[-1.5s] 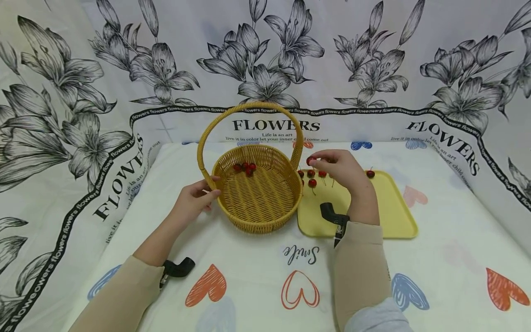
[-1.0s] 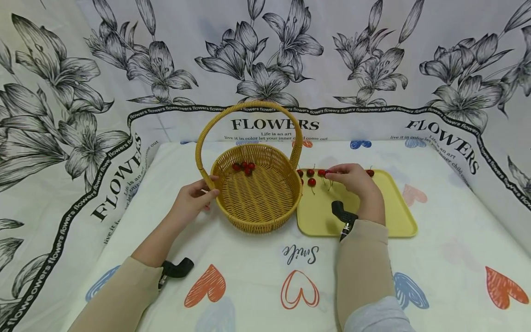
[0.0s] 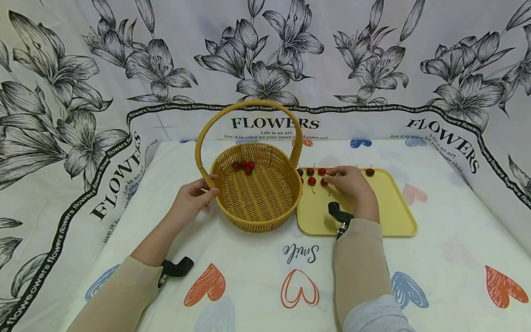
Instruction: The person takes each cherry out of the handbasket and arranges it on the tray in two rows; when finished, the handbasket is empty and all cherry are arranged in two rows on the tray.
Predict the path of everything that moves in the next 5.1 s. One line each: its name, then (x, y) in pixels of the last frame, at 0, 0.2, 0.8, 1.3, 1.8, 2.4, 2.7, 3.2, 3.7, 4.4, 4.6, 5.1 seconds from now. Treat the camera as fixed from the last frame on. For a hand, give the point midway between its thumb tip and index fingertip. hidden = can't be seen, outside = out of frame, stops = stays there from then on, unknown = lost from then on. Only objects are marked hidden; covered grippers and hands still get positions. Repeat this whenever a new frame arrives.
red cherry: (248, 171) (248, 171) (248, 171) (248, 171) (248, 171) (241, 181) (235, 187) (237, 188) (252, 175) (306, 162) (323, 161) (340, 176)
right hand: (321, 176) (323, 167) (294, 157) (247, 174) (240, 176) (238, 180) (230, 186) (229, 191) (244, 178) (299, 162) (317, 161) (335, 176)

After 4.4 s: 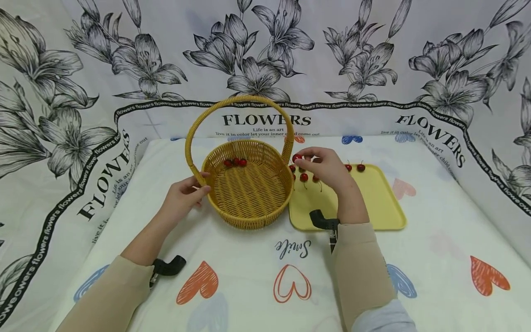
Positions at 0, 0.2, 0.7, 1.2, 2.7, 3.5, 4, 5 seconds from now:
red cherry: (297, 159) (314, 157) (331, 172) (329, 175) stops
right hand: (290, 159) (308, 157) (326, 173) (324, 175) (328, 153) (252, 147) (227, 147) (228, 164)

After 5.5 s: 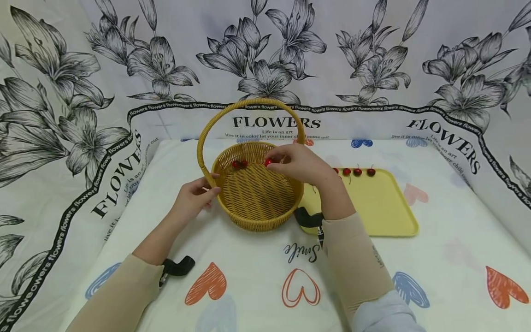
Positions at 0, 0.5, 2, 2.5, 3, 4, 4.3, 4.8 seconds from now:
red cherry: (269, 161) (312, 161) (355, 178) (350, 178) stops
right hand: (260, 164) (306, 161) (348, 178) (344, 176) (345, 178) (350, 178) (352, 170) (341, 152)

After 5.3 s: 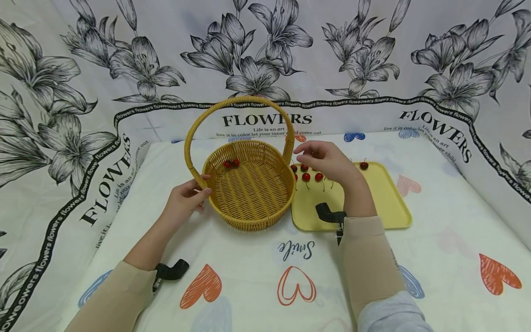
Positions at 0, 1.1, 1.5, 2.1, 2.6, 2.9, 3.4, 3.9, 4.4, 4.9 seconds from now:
dark red cherry: (227, 164) (226, 166) hidden hidden hidden (232, 169) (275, 177) (314, 163) (356, 164) (358, 172)
right hand: (292, 156) (219, 161) (221, 165) (223, 168) (230, 171) (229, 174) (269, 181) (307, 167) (350, 166) (352, 176)

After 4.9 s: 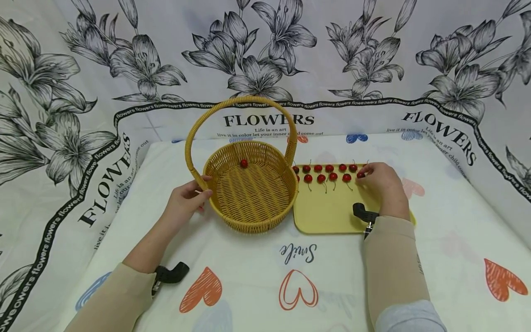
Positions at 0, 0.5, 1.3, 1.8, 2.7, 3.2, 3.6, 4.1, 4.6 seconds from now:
red cherry: (244, 162) (244, 162) (244, 162) (244, 162) hidden hidden (260, 170) (332, 166) (375, 166)
right hand: (354, 178) (356, 172) (334, 145) (280, 160) (236, 167) (232, 170) (254, 175) (326, 170) (367, 168)

